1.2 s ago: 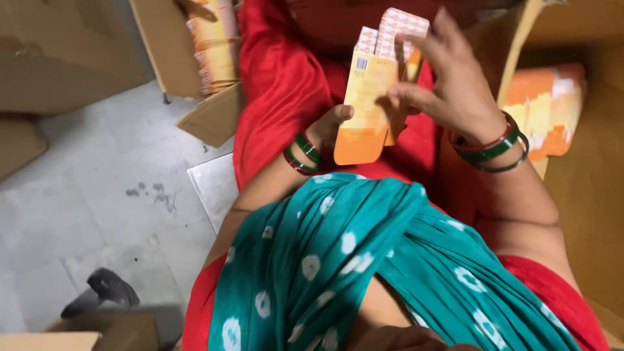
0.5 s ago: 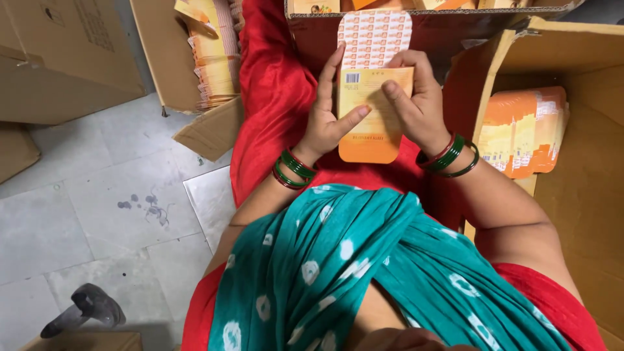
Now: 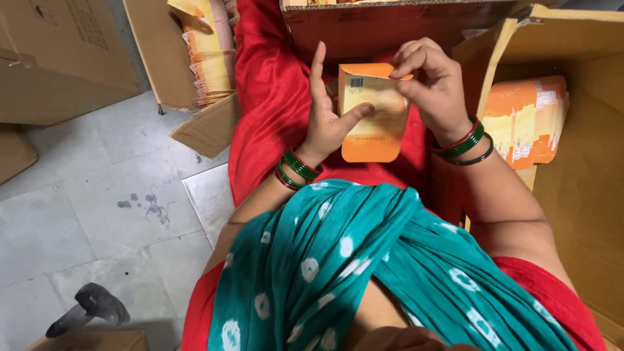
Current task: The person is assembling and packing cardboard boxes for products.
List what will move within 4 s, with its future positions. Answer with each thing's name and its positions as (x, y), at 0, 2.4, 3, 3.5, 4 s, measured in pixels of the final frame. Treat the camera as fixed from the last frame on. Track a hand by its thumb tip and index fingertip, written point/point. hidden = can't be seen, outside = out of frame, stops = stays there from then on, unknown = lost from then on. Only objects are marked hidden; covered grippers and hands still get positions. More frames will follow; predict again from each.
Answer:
orange and yellow product carton: hidden (525, 80) (364, 101) (368, 104) (371, 115)
left hand: (371, 107)/(324, 48) (382, 120)/(387, 66) (351, 125)/(372, 87) (360, 111)/(343, 68) (367, 112)/(317, 51)
right hand: (391, 81)/(404, 74) (577, 83)/(567, 75) (366, 107)/(381, 69) (391, 78)/(392, 75) (387, 93)/(394, 80)

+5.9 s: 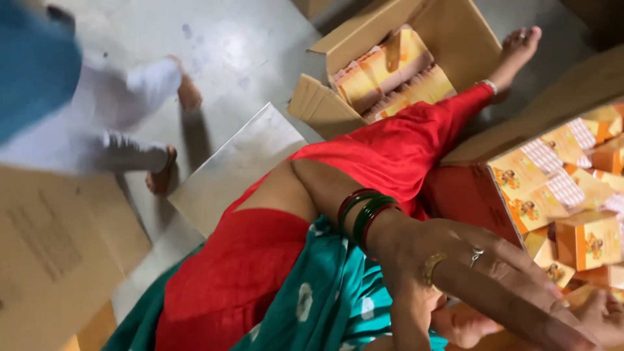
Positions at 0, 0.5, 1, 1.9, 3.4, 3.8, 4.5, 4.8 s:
orange and yellow product carton: hidden hidden outside (486, 247) (462, 233) (458, 241) (452, 238) (581, 257)
left hand: outside/(553, 319) outside outside (452, 230)/(471, 265) (452, 231)/(473, 203) (464, 227)/(482, 176) (450, 226)/(467, 206) (458, 286)/(518, 225)
right hand: (577, 276)/(575, 275) outside (472, 348)/outside (467, 256)/(504, 246) (502, 239)/(497, 238) (493, 245)/(505, 246) (478, 244)/(490, 235) (555, 271)/(587, 277)

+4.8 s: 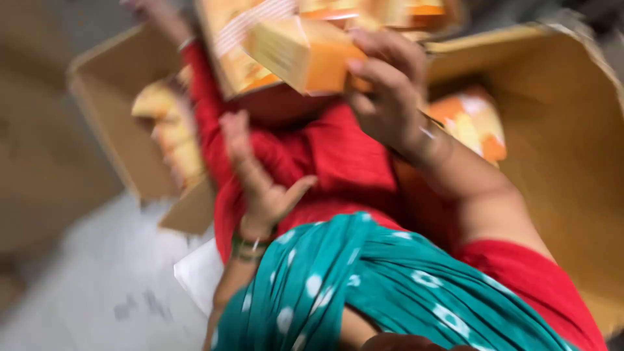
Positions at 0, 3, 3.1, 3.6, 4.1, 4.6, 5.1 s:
orange and yellow product carton: hidden (484, 105) (488, 98) (445, 92) (369, 81) (348, 130) (349, 112)
right hand: (325, 78)/(324, 60) (521, 96)/(521, 102) (526, 85)/(522, 93) unknown

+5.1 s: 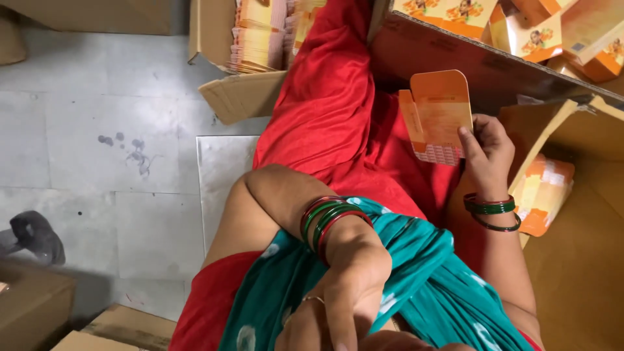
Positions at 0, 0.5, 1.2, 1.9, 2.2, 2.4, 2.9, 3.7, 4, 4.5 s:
orange and yellow product carton: (438, 117) (443, 90) (458, 111) (495, 100) (457, 108) (430, 104) (447, 116) (416, 158) (421, 158) (421, 162)
left hand: (344, 243)/(348, 242) (299, 259)/(303, 261) (547, 317)/(573, 328) (449, 151)/(457, 46) (428, 171)/(424, 73) (417, 153)/(441, 92) (417, 137)/(451, 127) (402, 135)/(399, 129) (425, 131)/(410, 79) (427, 142)/(423, 116)
right hand: (461, 129)/(465, 123) (459, 114)/(465, 101) (470, 126)/(480, 110) (471, 139)/(471, 138) (442, 147)/(444, 147) (447, 124)/(549, 102) (448, 128)/(488, 81) (445, 128)/(455, 132) (456, 128)/(468, 119) (452, 134)/(449, 127)

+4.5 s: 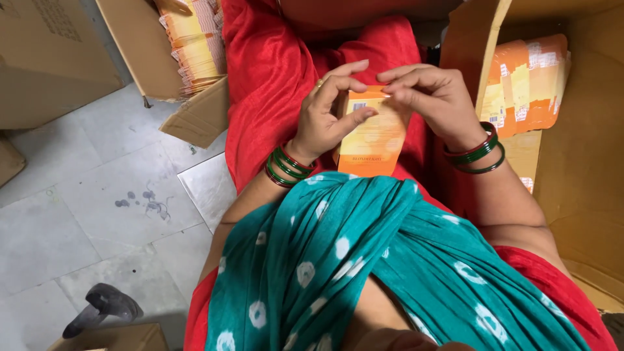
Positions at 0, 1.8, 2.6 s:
orange and yellow product carton: hidden (575, 37) (352, 66)
left hand: (371, 110)/(358, 83) (385, 81)/(402, 49) (340, 94)/(350, 55)
right hand: (398, 92)/(393, 86) outside (365, 79)/(395, 39)

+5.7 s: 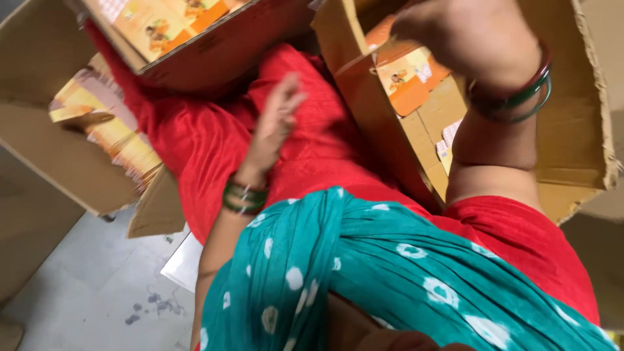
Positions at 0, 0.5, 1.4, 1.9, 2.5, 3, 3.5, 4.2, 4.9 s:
orange and yellow product carton: (380, 41) (275, 96) (306, 90) (330, 113) (310, 96) outside hidden hidden hidden
orange and yellow product carton: hidden hidden (510, 77) (510, 77) hidden hidden (422, 18) outside (280, 38)
left hand: (283, 119)/(285, 75) (268, 135)/(311, 99) unknown
right hand: (420, 40)/(407, 38) (279, 109)/(274, 44) (292, 66)/(287, 49) (313, 79)/(316, 67) (312, 60)/(301, 41) outside outside outside (282, 78)/outside

